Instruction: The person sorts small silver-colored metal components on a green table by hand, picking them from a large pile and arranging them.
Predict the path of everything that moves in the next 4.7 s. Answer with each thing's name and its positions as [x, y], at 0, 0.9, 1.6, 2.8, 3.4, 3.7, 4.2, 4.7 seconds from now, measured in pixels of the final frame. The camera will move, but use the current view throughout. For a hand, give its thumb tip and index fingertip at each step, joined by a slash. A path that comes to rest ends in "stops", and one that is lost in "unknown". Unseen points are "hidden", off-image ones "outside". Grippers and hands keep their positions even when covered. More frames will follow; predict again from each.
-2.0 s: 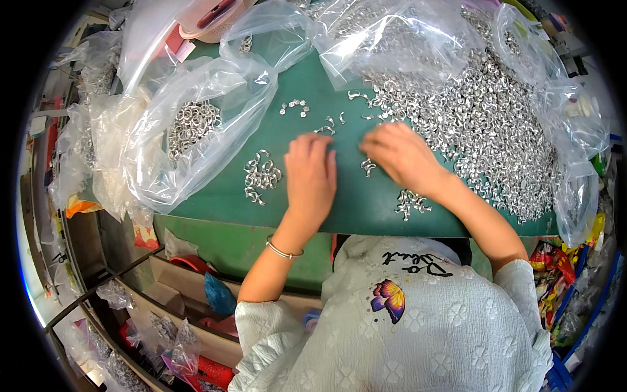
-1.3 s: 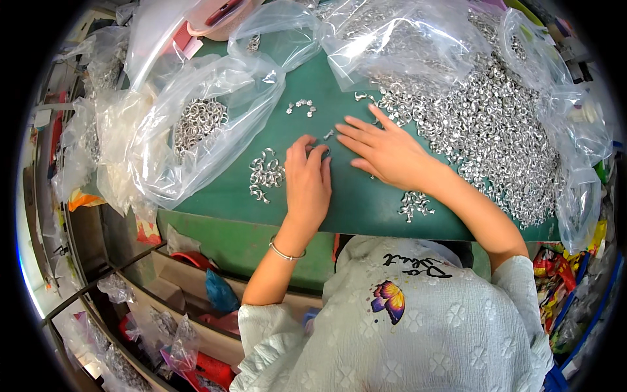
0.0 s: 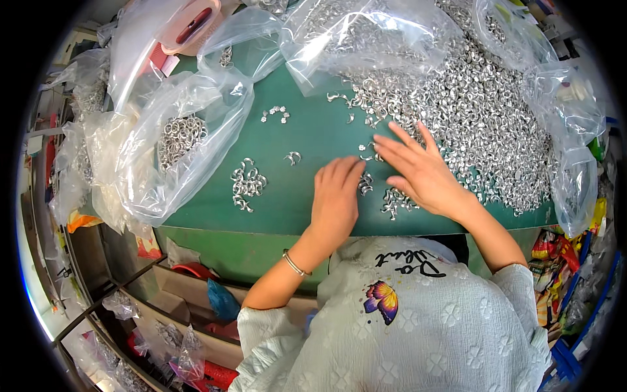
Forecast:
small bunch of curved silver pieces: [365, 183] [365, 183] [365, 183] hidden [290, 160] [287, 168] [301, 172] [307, 177]
left hand: [349, 187]/[359, 161] [339, 157]/[337, 152] [327, 155]/[329, 143] [300, 173]/[298, 153] [320, 169]/[307, 147] [308, 183]/[300, 160] [302, 184]/[303, 161] [318, 189]/[310, 166]
right hand: [386, 181]/[377, 148] [377, 161]/[378, 154] [365, 123]/[367, 113] [390, 168]/[391, 162] [342, 118]/[340, 94] [342, 127]/[334, 100] [349, 156]/[338, 130] [324, 155]/[312, 136]

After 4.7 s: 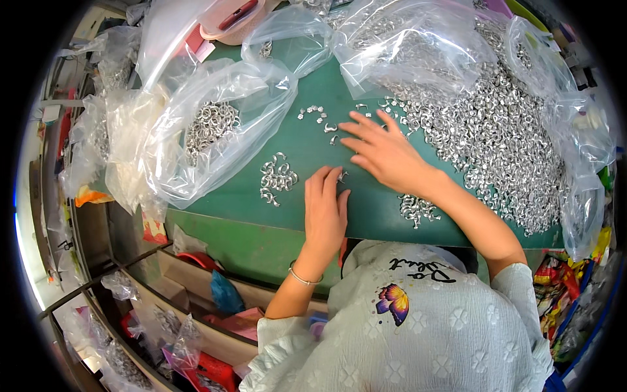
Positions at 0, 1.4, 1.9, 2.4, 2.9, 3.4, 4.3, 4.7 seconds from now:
left hand: [344, 191]/[340, 168] [347, 193]/[345, 172] [345, 191]/[344, 174] [368, 160]/[368, 151] [339, 133]/[339, 116] [341, 149]/[345, 128] [347, 153]/[349, 134] [335, 152]/[337, 137]
right hand: [354, 159]/[344, 139] [376, 150]/[373, 141] [385, 155]/[378, 134] [416, 121]/[416, 104] [398, 143]/[392, 124] [383, 152]/[374, 127] [402, 161]/[398, 148] [404, 160]/[403, 152]

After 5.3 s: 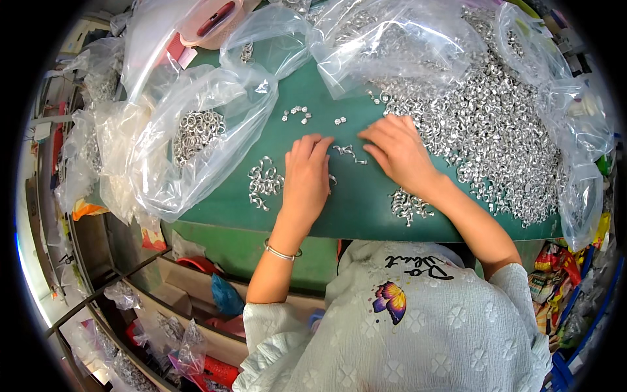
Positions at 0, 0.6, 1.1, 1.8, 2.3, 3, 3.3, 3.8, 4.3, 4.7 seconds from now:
curved silver clasp piece: hidden [322, 143] [307, 134] stops
small bunch of curved silver pieces: [332, 181] [332, 181] [332, 181] [332, 181] [331, 182] [336, 191] [324, 192] [303, 194] stops
left hand: [328, 159]/[336, 141] [312, 155]/[319, 137] [329, 164]/[329, 146] [321, 166]/[320, 150] [325, 183]/[322, 163] [347, 192]/[341, 183] [335, 188]/[329, 181] [351, 172]/[349, 162] [355, 173]/[358, 159] [352, 175]/[351, 158]
right hand: [366, 152]/[361, 141] [374, 142]/[366, 127] [390, 145]/[383, 125] [361, 153]/[359, 149] [359, 177]/[349, 165] [359, 151]/[345, 134] [357, 163]/[351, 157] [375, 124]/[371, 103] [404, 140]/[399, 128] [383, 159]/[376, 135]

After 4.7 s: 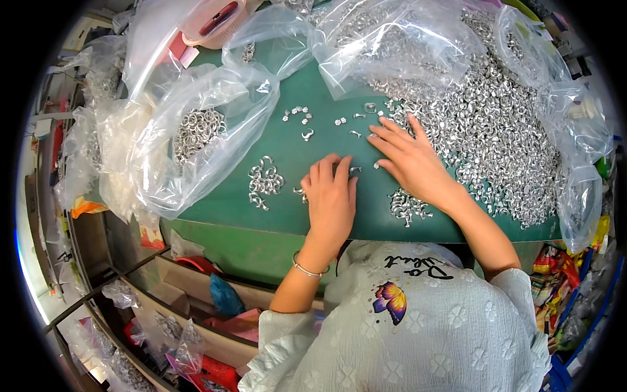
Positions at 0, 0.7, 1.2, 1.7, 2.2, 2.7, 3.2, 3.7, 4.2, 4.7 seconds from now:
small bunch of curved silver pieces: [301, 194] [301, 194] [301, 194] [301, 194] [301, 194] [301, 194] [301, 194] [301, 194] [307, 192] [283, 188]
left hand: [351, 176]/[350, 160] [357, 178]/[357, 163] [353, 174]/[354, 160] [345, 150]/[347, 136] [340, 155]/[341, 145] [313, 155]/[312, 149] [306, 176]/[308, 164] [305, 175]/[305, 168] [329, 197]/[325, 183] [344, 178]/[345, 157]
right hand: [382, 161]/[375, 137] [374, 139]/[368, 118] [395, 116]/[395, 109] [388, 123]/[386, 119] [371, 152]/[371, 141] [359, 154]/[361, 151] [366, 168]/[364, 160] [374, 164]/[370, 155] [400, 131]/[397, 119] [388, 138]/[387, 111]

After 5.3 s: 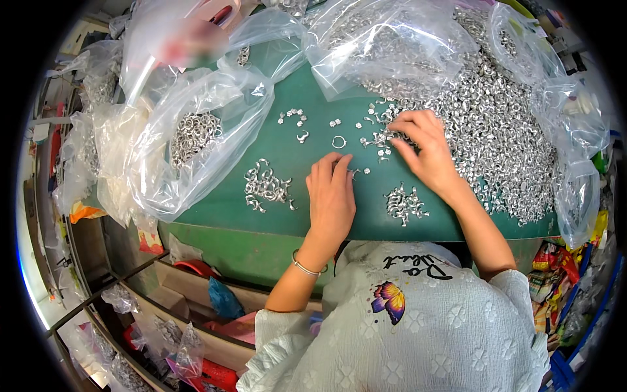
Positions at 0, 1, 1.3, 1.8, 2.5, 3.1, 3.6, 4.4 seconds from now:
silver ring: [339, 142] [339, 142] [339, 142] [339, 142] [339, 142] [339, 142] [340, 141] [358, 142]
small cluster of silver hooks: [355, 171] [357, 171] [355, 173] [341, 176] [338, 176] hidden hidden hidden
left hand: [348, 175]/[349, 157] [355, 181]/[355, 160] [352, 183]/[355, 164] [343, 182]/[343, 168] [347, 185]/[343, 170] [339, 183]/[337, 176] [343, 159]/[340, 145] [356, 152]/[355, 138]
right hand: [395, 142]/[391, 129] [379, 151]/[381, 143] [392, 172]/[391, 161] [369, 163]/[368, 158] [363, 161]/[367, 160] [418, 133]/[417, 122] [423, 128]/[422, 119] [466, 127]/[462, 118]

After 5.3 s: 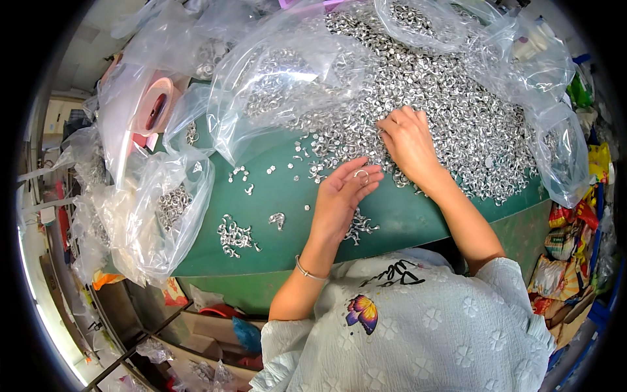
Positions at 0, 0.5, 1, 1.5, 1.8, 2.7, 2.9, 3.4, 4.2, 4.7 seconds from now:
silver ring: [362, 177] [366, 187] [359, 190] hidden hidden [317, 223] [315, 225] [312, 231] [334, 216] [338, 218]
left hand: [363, 174]/[366, 159] [363, 175]/[375, 164] [359, 171]/[372, 164] [346, 188]/[350, 188] [164, 220]/[167, 208] [321, 205]/[327, 191] [316, 203]/[325, 192] [302, 229]/[311, 205] [327, 223]/[328, 193] [337, 225]/[329, 190]
right hand: [387, 133]/[381, 127] [386, 144]/[382, 131] [388, 131]/[392, 126] [355, 176]/[347, 172] [390, 145]/[384, 134] [388, 182]/[374, 165] [390, 159]/[388, 145] [362, 159]/[350, 147] [341, 223]/[331, 203] [341, 224]/[338, 214]

